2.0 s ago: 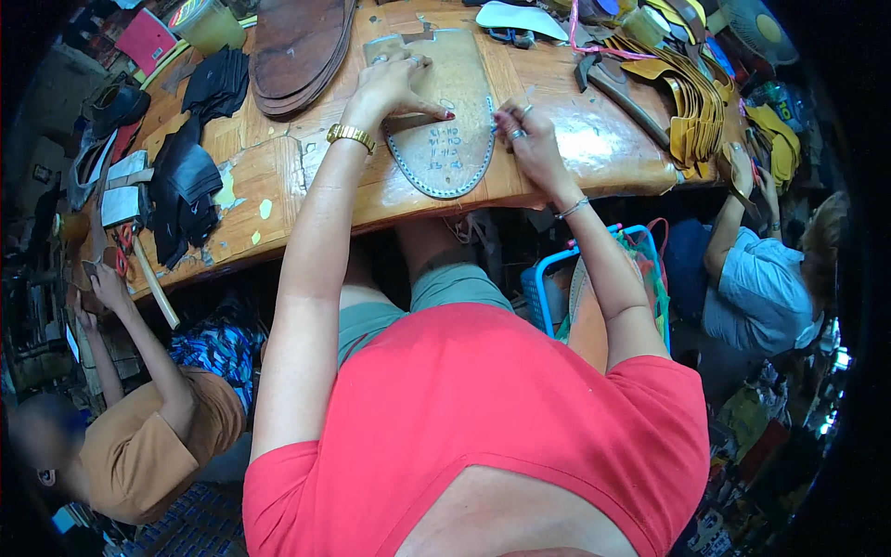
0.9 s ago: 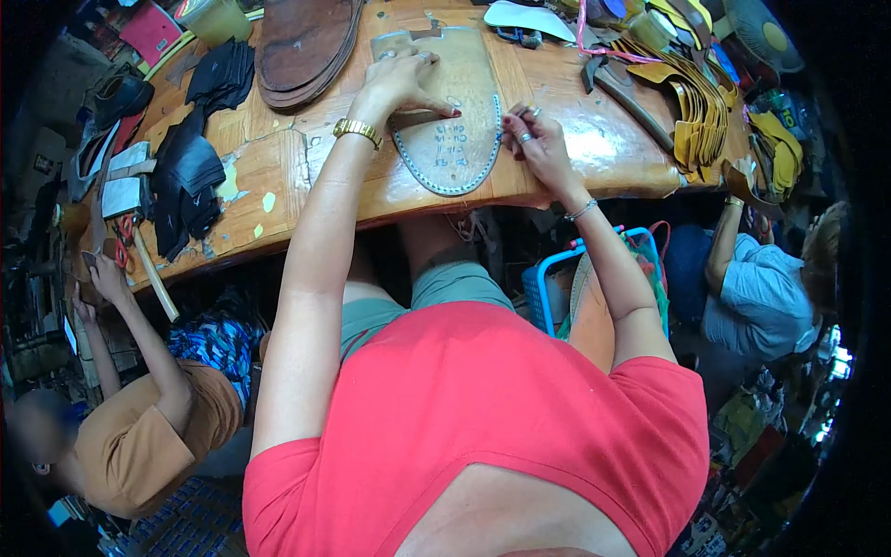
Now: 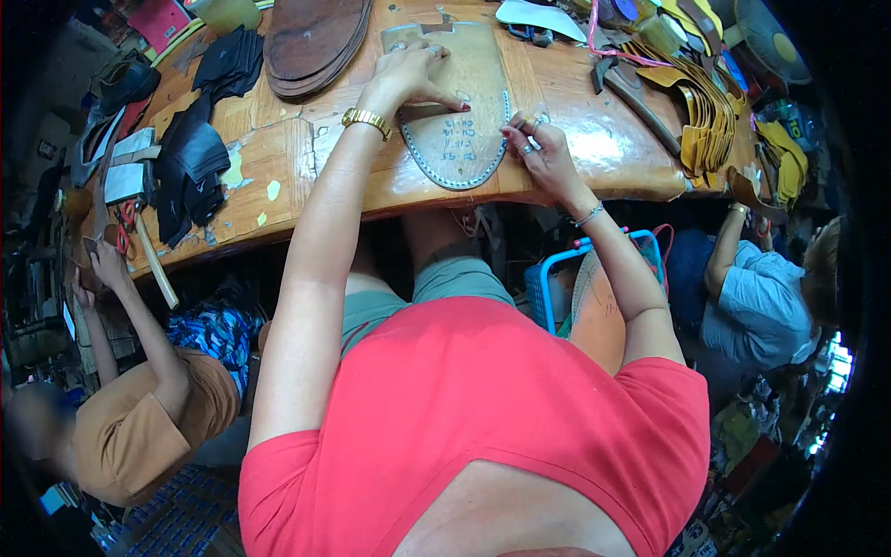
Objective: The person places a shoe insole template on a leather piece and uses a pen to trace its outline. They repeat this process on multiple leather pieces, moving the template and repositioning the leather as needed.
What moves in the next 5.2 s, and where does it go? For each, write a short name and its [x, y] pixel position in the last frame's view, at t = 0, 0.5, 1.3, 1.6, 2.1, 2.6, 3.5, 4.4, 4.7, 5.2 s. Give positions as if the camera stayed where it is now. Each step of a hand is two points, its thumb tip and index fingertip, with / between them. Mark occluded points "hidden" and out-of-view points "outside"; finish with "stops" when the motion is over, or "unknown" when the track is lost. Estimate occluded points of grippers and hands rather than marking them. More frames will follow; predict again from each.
thin marking pen: [525, 128] [532, 124] [661, 80] [646, 78] stops
right hand: [511, 128]/[507, 130] [525, 115]/[515, 121] [653, 71]/[647, 67] [643, 67]/[636, 74] [644, 72]/[640, 82] [644, 70]/[641, 79] [637, 77]/[641, 79] stops

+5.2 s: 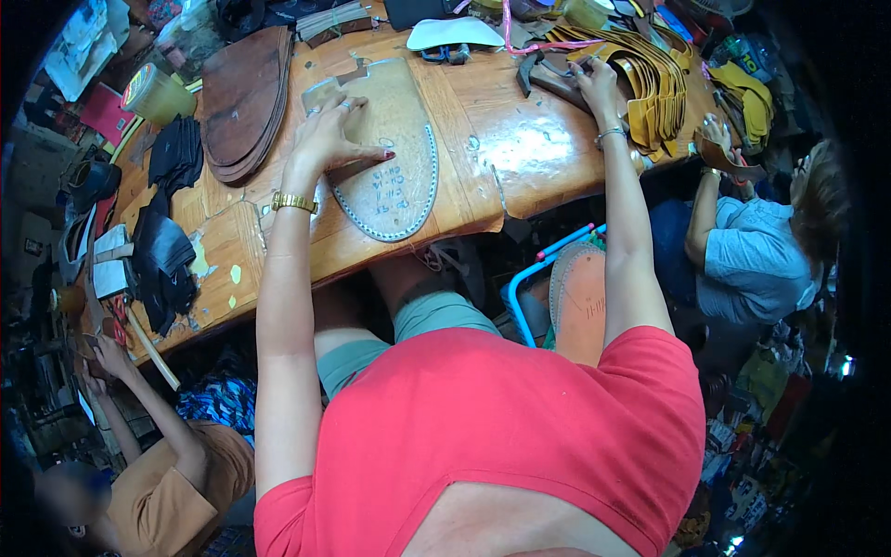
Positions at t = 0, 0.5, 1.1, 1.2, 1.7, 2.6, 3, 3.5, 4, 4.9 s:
thin marking pen: [581, 65] [582, 66] [589, 66] [552, 72] [454, 114] [439, 114] [446, 117] [456, 110] [455, 116] [443, 134]
right hand: [571, 62]/[579, 64] [574, 62]/[584, 64] [579, 56]/[577, 57] [552, 63]/[543, 63] [442, 115]/[441, 121] [433, 113]/[436, 115] [436, 116]/[437, 120] [449, 106]/[445, 116] [441, 118]/[441, 124] [431, 138]/[435, 136]

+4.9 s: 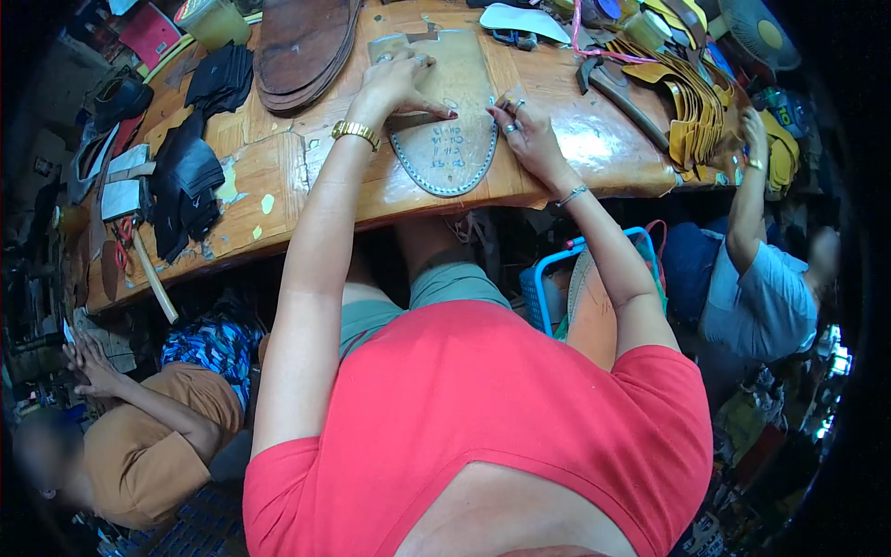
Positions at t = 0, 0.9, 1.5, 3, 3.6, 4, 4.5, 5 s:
thin marking pen: [507, 109] [525, 108] [513, 119] [514, 133] [503, 143] [502, 145] [498, 147] [493, 152]
right hand: [495, 109]/[497, 109] [504, 118]/[504, 122] [499, 120]/[500, 125] [498, 138]/[498, 144] [486, 149]/[491, 154] [485, 153]/[490, 156] [483, 157]/[487, 160] [480, 165]/[487, 162]

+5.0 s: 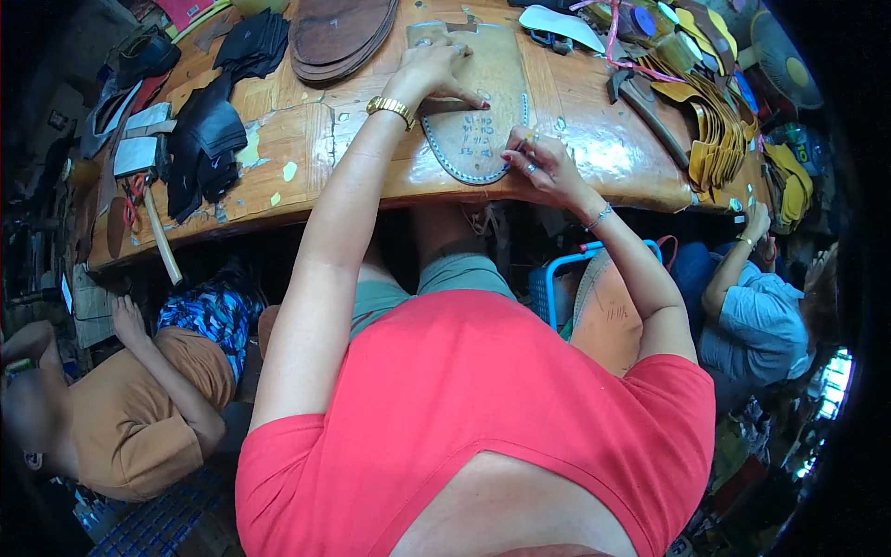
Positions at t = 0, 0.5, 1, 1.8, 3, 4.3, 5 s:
thin marking pen: [521, 146] [514, 156] [506, 159] [496, 142] [471, 158] [460, 121] [457, 114]
left hand: [478, 109]/[465, 51] [479, 110]/[464, 51] [480, 110]/[465, 50] [482, 110]/[466, 51] [479, 107]/[467, 51] [467, 90]/[462, 51] [466, 90]/[461, 51]
right hand: [506, 157]/[513, 156] [500, 160]/[504, 162] [489, 168]/[501, 166] [484, 156]/[489, 162] [458, 165]/[463, 163] [449, 126]/[446, 136] [444, 128]/[448, 138]

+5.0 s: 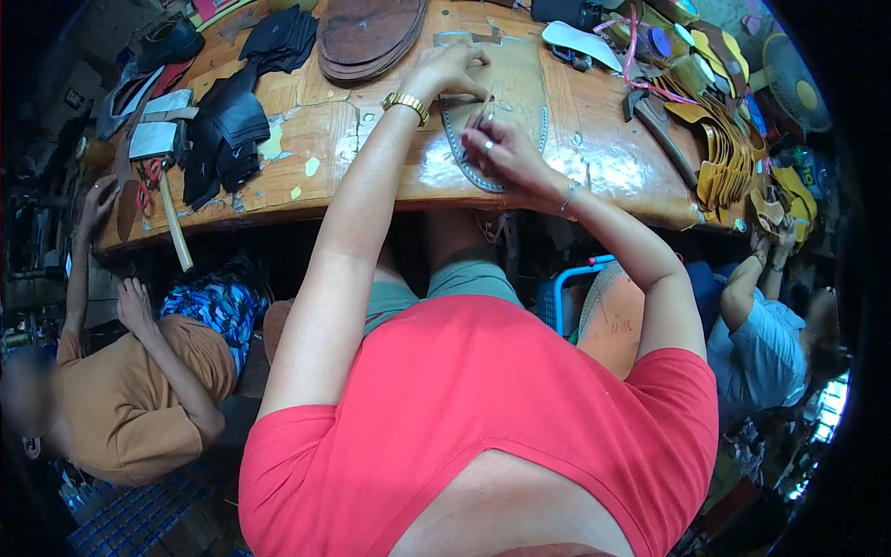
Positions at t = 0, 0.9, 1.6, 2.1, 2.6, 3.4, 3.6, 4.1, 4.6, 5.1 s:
thin marking pen: [479, 123] [475, 123] [465, 133] [462, 128] [467, 125] [465, 129] [462, 128] [463, 126] [458, 119] [460, 112]
left hand: [487, 100]/[483, 62] [486, 98]/[482, 60] [486, 95]/[474, 62] [444, 133]/[449, 83] [445, 141]/[451, 82] [441, 151]/[449, 85] [447, 156]/[447, 84] stops
right hand: [466, 136]/[468, 145] [462, 136]/[466, 136] [455, 146]/[456, 139] [454, 136]/[457, 138] [455, 137]/[457, 136] [455, 135]/[455, 134] [455, 133]/[455, 133] [454, 134]/[455, 129] [450, 129]/[454, 126] [452, 122]/[452, 121]

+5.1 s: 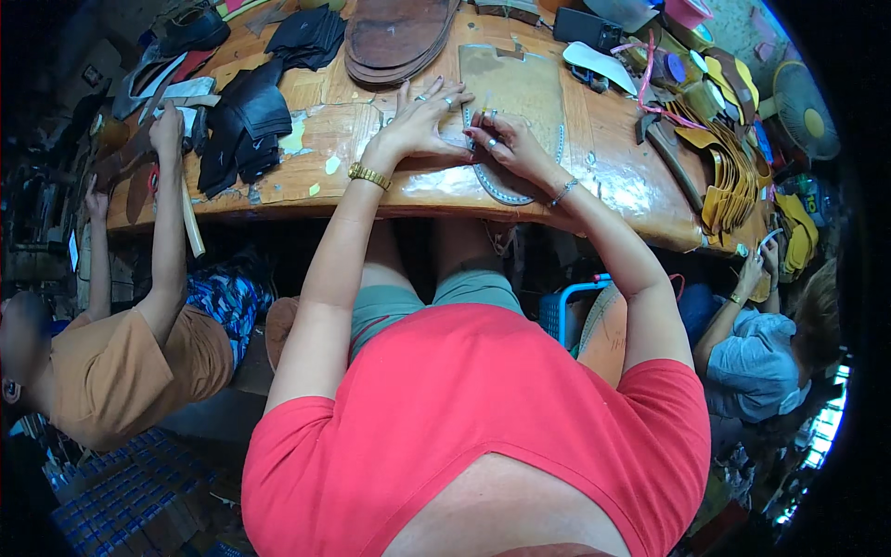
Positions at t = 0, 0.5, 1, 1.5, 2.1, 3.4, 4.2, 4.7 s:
thin marking pen: [480, 124] [488, 116] [483, 119] [473, 121] [482, 102] [486, 90] [500, 84] [571, 99]
right hand: [472, 133]/[472, 132] [477, 122]/[478, 129] [471, 124]/[472, 121] [466, 125]/[463, 118] [473, 105]/[470, 110] [479, 89]/[473, 96] [499, 70]/[490, 75] [560, 98]/[563, 98]

